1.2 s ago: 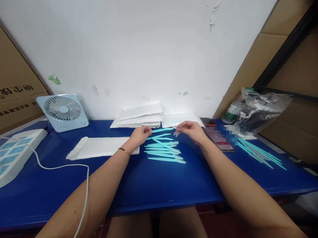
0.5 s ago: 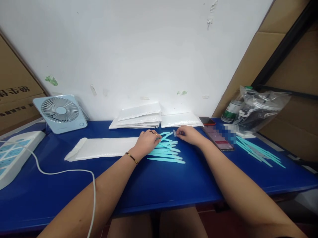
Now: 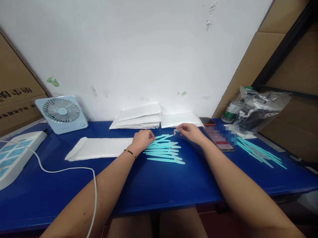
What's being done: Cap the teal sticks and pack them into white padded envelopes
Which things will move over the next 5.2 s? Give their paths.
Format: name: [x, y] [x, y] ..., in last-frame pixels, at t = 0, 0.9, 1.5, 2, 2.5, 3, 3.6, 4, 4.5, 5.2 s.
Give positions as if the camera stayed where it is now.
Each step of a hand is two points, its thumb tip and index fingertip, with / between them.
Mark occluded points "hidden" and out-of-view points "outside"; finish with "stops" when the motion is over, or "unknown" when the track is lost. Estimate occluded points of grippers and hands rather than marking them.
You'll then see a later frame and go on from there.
white padded envelope: [102, 148] [102, 148] [102, 148] [102, 148] [102, 148] [102, 148] [102, 148] [101, 148] [143, 134] [137, 140]
bunch of teal sticks: [164, 151] [164, 151] [164, 151] [164, 151] [168, 151] [166, 147] [161, 140] [171, 130] [179, 125] [173, 136]
left hand: [155, 138]/[153, 139] [157, 136]/[157, 132] [159, 138]/[157, 139] [160, 135]/[158, 137] [164, 162]/[163, 137] [163, 150]/[160, 148] [136, 118]/[153, 119] [128, 150]/[130, 140] [123, 117]/[100, 100] [148, 146]/[153, 136]
right hand: [179, 130]/[177, 130] [177, 128]/[176, 129] [176, 128]/[176, 126] [170, 131]/[170, 130] [171, 142]/[169, 134] [171, 152]/[169, 148] [170, 145]/[167, 141] [174, 137]/[173, 136] [181, 132]/[181, 130] [180, 141]/[177, 140]

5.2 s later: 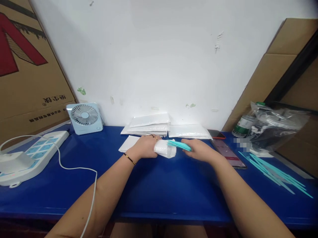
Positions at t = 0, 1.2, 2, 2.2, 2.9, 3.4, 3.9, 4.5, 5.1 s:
white padded envelope: [147, 146] [140, 153] [141, 153] [140, 153] [141, 152] [140, 153] [144, 154] [157, 164] [156, 160]
bunch of teal sticks: [180, 145] [173, 157] [172, 158] [172, 158] [169, 156] hidden hidden hidden hidden
left hand: [155, 153]/[160, 144] [165, 169]/[164, 145] [166, 170]/[166, 144] [166, 169]/[166, 143] [165, 169]/[167, 143] [165, 170]/[166, 143] [165, 177]/[174, 146] [158, 194]/[158, 194] [154, 181]/[153, 180]
right hand: [187, 151]/[183, 150] [188, 138]/[175, 139] [178, 150]/[176, 145] [181, 165]/[179, 156] [176, 154]/[173, 150] [172, 158]/[167, 152] [182, 160]/[172, 156] [172, 187]/[172, 192] [161, 192]/[159, 188]

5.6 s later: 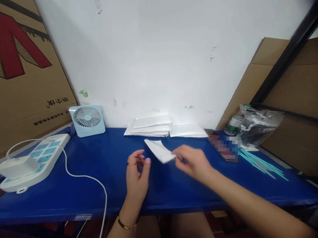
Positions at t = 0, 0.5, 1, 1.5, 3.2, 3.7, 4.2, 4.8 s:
white padded envelope: [160, 151] [151, 116] [154, 116] stops
white padded envelope: [188, 130] [188, 130] [184, 130] [180, 143] [159, 138] [152, 126] [143, 110] [115, 152]
bunch of teal sticks: hidden hidden hidden hidden [182, 154] [174, 152] [166, 156] [177, 154]
left hand: [148, 160]/[144, 153] [143, 161]/[141, 154] [150, 162]/[147, 154] [173, 149]/[167, 146] [138, 118]/[138, 117] unknown
right hand: [177, 157]/[172, 155] [169, 114]/[169, 113] [192, 134]/[188, 128] [197, 150]/[193, 144] [177, 164]/[173, 145] [178, 160]/[172, 147] [180, 153]/[174, 143] [195, 162]/[188, 151]

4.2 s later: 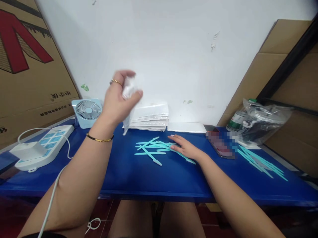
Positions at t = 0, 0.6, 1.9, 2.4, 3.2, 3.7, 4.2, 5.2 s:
white padded envelope: [129, 102] [111, 142] stops
bunch of teal sticks: [157, 148] [169, 147] [163, 154] stops
left hand: [141, 92]/[134, 76] [164, 163]/[165, 139] [160, 143]/[159, 145] [160, 141]/[159, 142] [156, 149]/[153, 148] [160, 141]/[159, 142] [165, 144]/[161, 142] [164, 143]/[161, 146]
right hand: [172, 147]/[168, 137] [187, 156]/[182, 146] [171, 144]/[170, 144] [177, 146]/[177, 144] [176, 140]/[176, 141] [173, 140]/[172, 140] [177, 142]/[176, 141] [179, 148]/[179, 146]

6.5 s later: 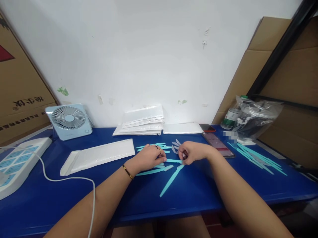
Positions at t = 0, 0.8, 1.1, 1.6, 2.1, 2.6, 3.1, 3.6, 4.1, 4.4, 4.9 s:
teal stick: [171, 180] [171, 180] [171, 180] [171, 180] [171, 180] [171, 180] [165, 159] hidden hidden hidden hidden
teal stick: hidden hidden hidden hidden hidden hidden hidden [156, 144] [156, 145] [157, 148] [162, 165]
left hand: [167, 159]/[165, 161] [153, 156]/[152, 158] [156, 150]/[155, 149] [158, 157]/[156, 159] [164, 170]/[160, 163] [158, 153]/[156, 151] [168, 158]/[164, 163] [157, 145]/[157, 147] [157, 147]/[158, 146] [160, 149]/[162, 150] [159, 160]/[157, 159]
right hand: [186, 164]/[183, 162] [169, 152]/[167, 151] [173, 146]/[172, 146] [165, 157]/[164, 157] [176, 154]/[174, 151] [176, 147]/[175, 146] [175, 160]/[175, 159] [177, 137]/[175, 136] [173, 139]/[172, 141] [169, 143]/[167, 145] [185, 161]/[183, 159]

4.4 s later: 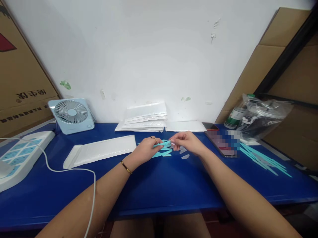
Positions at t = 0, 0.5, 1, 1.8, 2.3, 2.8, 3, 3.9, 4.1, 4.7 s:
teal stick: [159, 145] [164, 162] stops
teal stick: hidden hidden hidden [163, 146] [159, 161] stops
left hand: [163, 146]/[164, 147] [161, 157]/[158, 156] [160, 149]/[159, 149] [162, 149]/[160, 151] [160, 155]/[158, 155] [161, 155]/[160, 155] [163, 156]/[162, 157] [156, 141]/[155, 144] [156, 141]/[155, 145] [160, 144]/[159, 147]
right hand: [172, 140]/[170, 142] [187, 159]/[185, 157] [177, 139]/[178, 138] [174, 145]/[173, 143] [185, 154]/[183, 151] [174, 153]/[174, 152] [172, 157]/[172, 155] [180, 140]/[178, 139] [180, 139]/[177, 136] [175, 145]/[172, 142]

